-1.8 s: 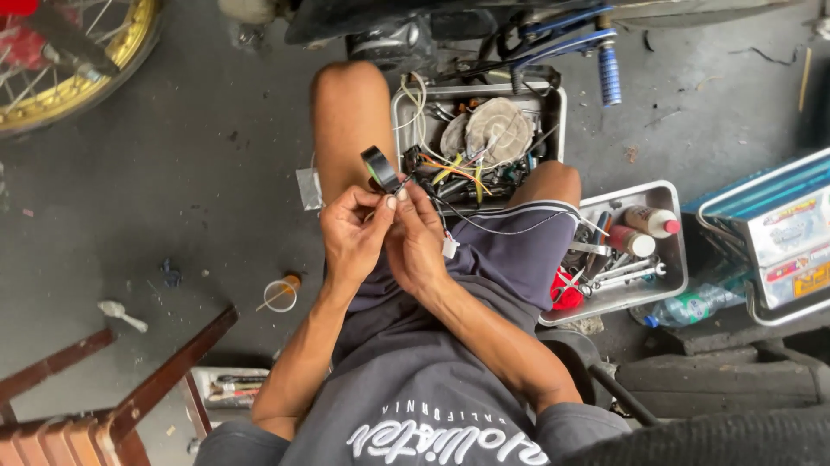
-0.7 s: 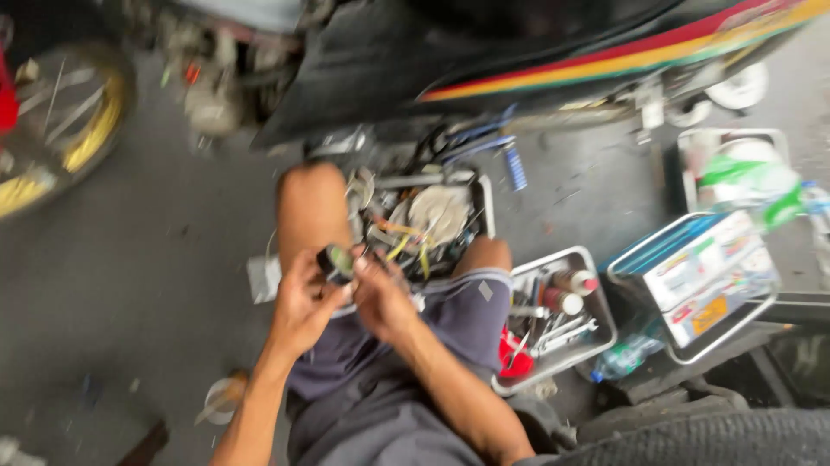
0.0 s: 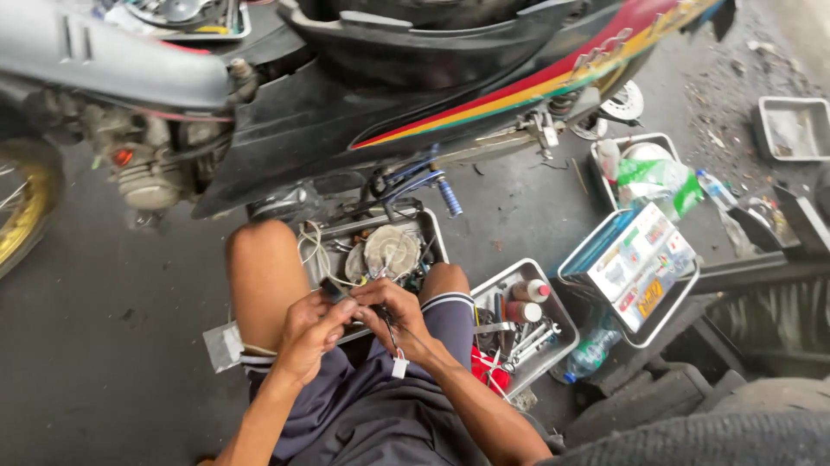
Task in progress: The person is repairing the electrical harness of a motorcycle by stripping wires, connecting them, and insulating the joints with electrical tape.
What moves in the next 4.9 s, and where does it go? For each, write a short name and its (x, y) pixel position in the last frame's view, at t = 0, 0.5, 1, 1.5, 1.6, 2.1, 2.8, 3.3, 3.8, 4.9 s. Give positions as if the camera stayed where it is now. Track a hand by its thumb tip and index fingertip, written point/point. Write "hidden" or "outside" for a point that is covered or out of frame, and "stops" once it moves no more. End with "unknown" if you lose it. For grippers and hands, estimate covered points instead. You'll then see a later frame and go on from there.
black electrical tape roll with green core: (335, 293) (367, 319) (355, 289) (367, 274) (370, 283) (368, 283) (371, 278) (369, 285) (370, 266) (389, 293)
wire harness with white connector: (376, 308) (393, 292) (379, 302) (384, 296) (388, 299) (388, 299) (388, 301) (388, 298) (394, 290) (398, 312)
left hand: (354, 301)/(351, 301) (367, 339)/(374, 296) (376, 324)/(362, 262) (355, 291)/(340, 251) (360, 282)/(366, 260) (354, 307)/(367, 260) (359, 301)/(364, 298) (374, 304)/(366, 245) (378, 271)/(378, 264) (372, 277)/(353, 266)
right hand: (354, 312)/(355, 302) (385, 291)/(389, 299) (370, 300)/(370, 305) (384, 297)/(386, 301) (384, 302)/(387, 303) (382, 296)/(381, 303) (378, 299)/(376, 308) (377, 296)/(376, 303) (390, 288)/(387, 297) (390, 316)/(396, 325)

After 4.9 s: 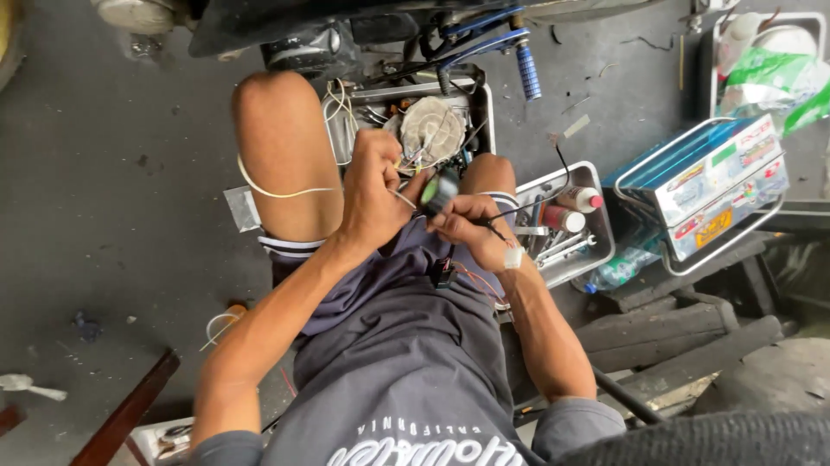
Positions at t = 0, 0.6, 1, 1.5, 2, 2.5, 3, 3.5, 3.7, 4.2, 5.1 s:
black electrical tape roll with green core: (437, 193) (409, 186) (440, 254) (440, 235) (415, 197) (416, 164) (438, 177) (422, 170) (416, 177) (431, 169) (419, 166)
wire harness with white connector: (445, 217) (469, 205) (489, 243) (488, 247) (445, 213) (445, 189) (446, 195) (433, 199) (430, 207) (448, 196) (440, 194)
left hand: (419, 169)/(397, 153) (432, 208)/(413, 166) (444, 268)/(434, 259) (443, 258)/(455, 222) (436, 206)/(413, 179) (434, 185)/(413, 141) (415, 184)/(410, 147) (403, 188)/(406, 140) (424, 218)/(431, 153) (420, 220)/(425, 207) (440, 201)/(427, 142)
right hand: (434, 220)/(439, 230) (462, 180)/(451, 200) (477, 239)/(507, 235) (480, 241)/(483, 250) (434, 220)/(432, 216) (433, 189)/(429, 189) (441, 199)/(440, 203) (428, 198)/(427, 203) (421, 203)/(422, 202) (443, 192)/(439, 197) (426, 192)/(433, 199)

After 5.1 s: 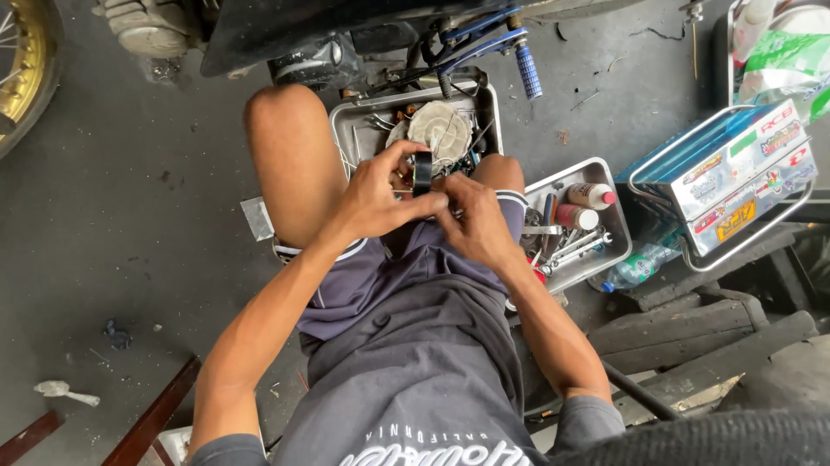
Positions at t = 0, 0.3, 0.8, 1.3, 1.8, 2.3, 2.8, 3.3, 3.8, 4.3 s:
black electrical tape roll with green core: (421, 172) (419, 224) (436, 212) (386, 189) (397, 174) (395, 172) (402, 210) (400, 191) (405, 188) (391, 189)
wire harness with white connector: (444, 198) (449, 196) (433, 192) (420, 188) (426, 187) (415, 187) (442, 188) (428, 195) (416, 194) (427, 190)
left hand: (443, 205)/(429, 148) (431, 256)/(429, 219) (450, 239)/(438, 191) (392, 209)/(390, 185) (418, 197)/(403, 142) (389, 199)/(385, 129) (404, 233)/(398, 198) (405, 246)/(412, 164) (389, 209)/(394, 191) (410, 218)/(400, 162)
right hand: (429, 197)/(437, 203) (453, 192)/(451, 195) (471, 214)/(459, 216) (432, 166)/(429, 179) (421, 184)/(419, 192) (408, 187)/(405, 188) (442, 173)/(442, 189) (427, 201)/(428, 186) (418, 190)/(419, 198) (419, 191)/(419, 185)

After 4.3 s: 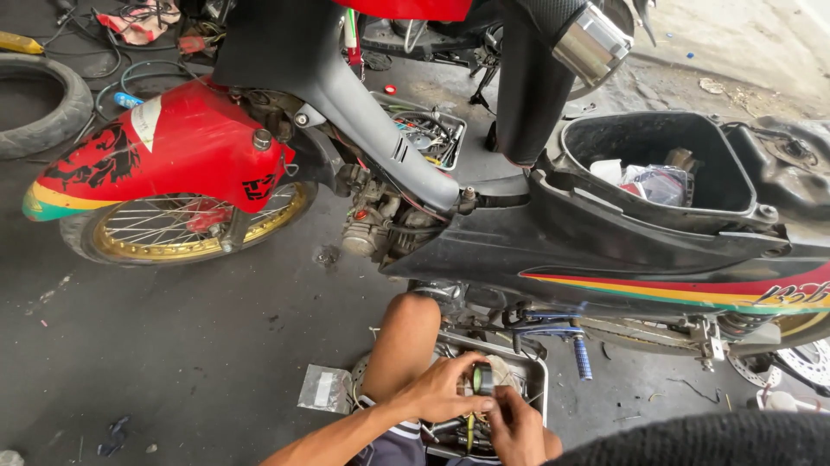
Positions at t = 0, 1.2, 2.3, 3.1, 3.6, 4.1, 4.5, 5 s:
black electrical tape roll with green core: (482, 379) (477, 380) (476, 384) (473, 374) (495, 409) (473, 374) (485, 354) (491, 377)
wire harness with white connector: (494, 404) (475, 413) (468, 410) (480, 417) (484, 408) (487, 398) (490, 391) (499, 403)
left hand: (493, 404)/(492, 366) (465, 400)/(458, 375) (458, 407)/(485, 364) (483, 400)/(483, 363) (480, 403)/(494, 363) (456, 399)/(481, 355) (496, 386)/(492, 345) (474, 373)/(483, 335)
right hand: (489, 402)/(489, 398) (484, 418)/(479, 424) (468, 414)/(465, 413) (477, 416)/(475, 417) unknown

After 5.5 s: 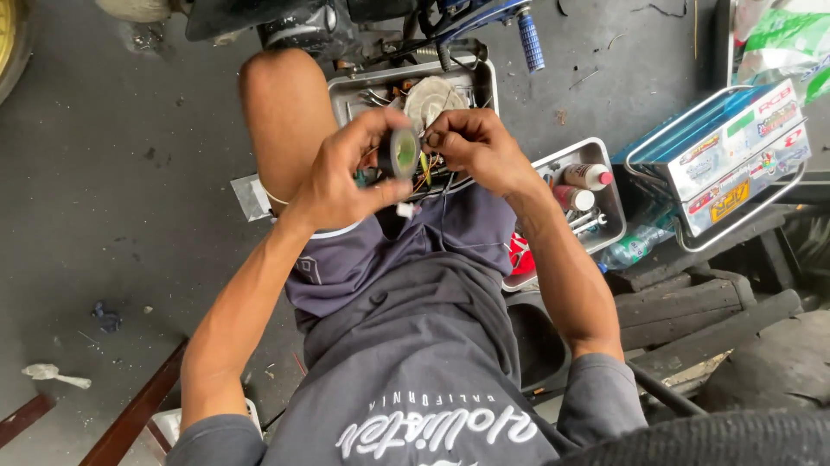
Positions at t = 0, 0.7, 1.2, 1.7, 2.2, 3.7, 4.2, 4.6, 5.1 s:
black electrical tape roll with green core: (399, 153) (407, 129) (417, 152) (401, 148) (405, 124) hidden hidden hidden (346, 148)
wire harness with white connector: (432, 140) (428, 165) (424, 178) (420, 155) (421, 161) hidden hidden hidden (374, 185)
left hand: (414, 190)/(414, 134) (425, 165)/(412, 98) (392, 144)/(378, 83) (424, 163)/(396, 105) (421, 170)/(408, 89) (386, 176)/(377, 114) unknown
right hand: (431, 142)/(430, 154) (417, 158)/(429, 171) (408, 165)/(417, 180) (417, 151)/(415, 153) (415, 158)/(418, 160) (303, 109)/(259, 103) (370, 22)/(332, 22) unknown

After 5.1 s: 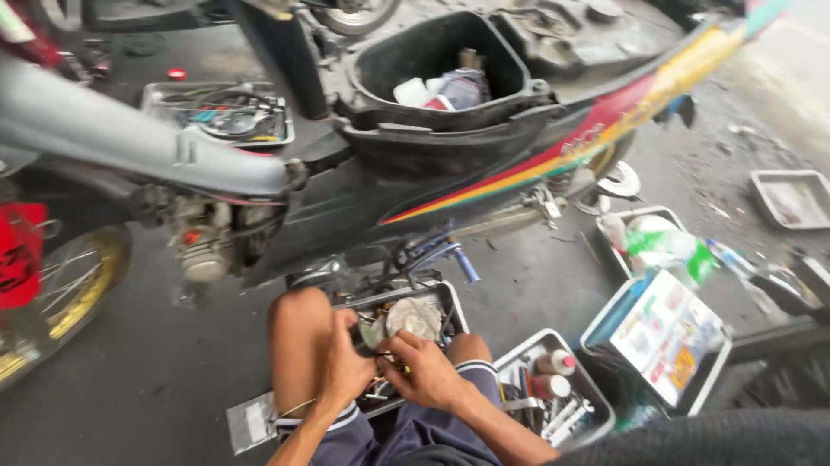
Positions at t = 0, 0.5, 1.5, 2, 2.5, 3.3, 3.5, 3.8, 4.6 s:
black electrical tape roll with green core: (364, 339) (368, 335) (373, 342) (370, 341) (386, 347) (381, 343) (386, 342) (373, 311) (389, 329)
wire harness with white connector: (389, 355) (394, 349) (386, 361) (399, 354) (402, 363) (397, 361) (395, 366) (397, 337) (405, 341)
left hand: (385, 358)/(362, 325) (387, 347)/(380, 330) (379, 369)/(381, 322) (389, 359)/(387, 330) (392, 369)/(399, 329) (390, 365)/(383, 350) (385, 352)/(382, 309) (393, 323)/(384, 305) (390, 349)/(392, 317)
right hand: (386, 362)/(383, 355) (394, 349)/(397, 355) (386, 360)/(384, 360) (394, 351)/(393, 359) (405, 357)/(402, 359) (397, 352)/(401, 362) (392, 363)/(397, 370) (399, 335)/(399, 343) (405, 332)/(401, 334)

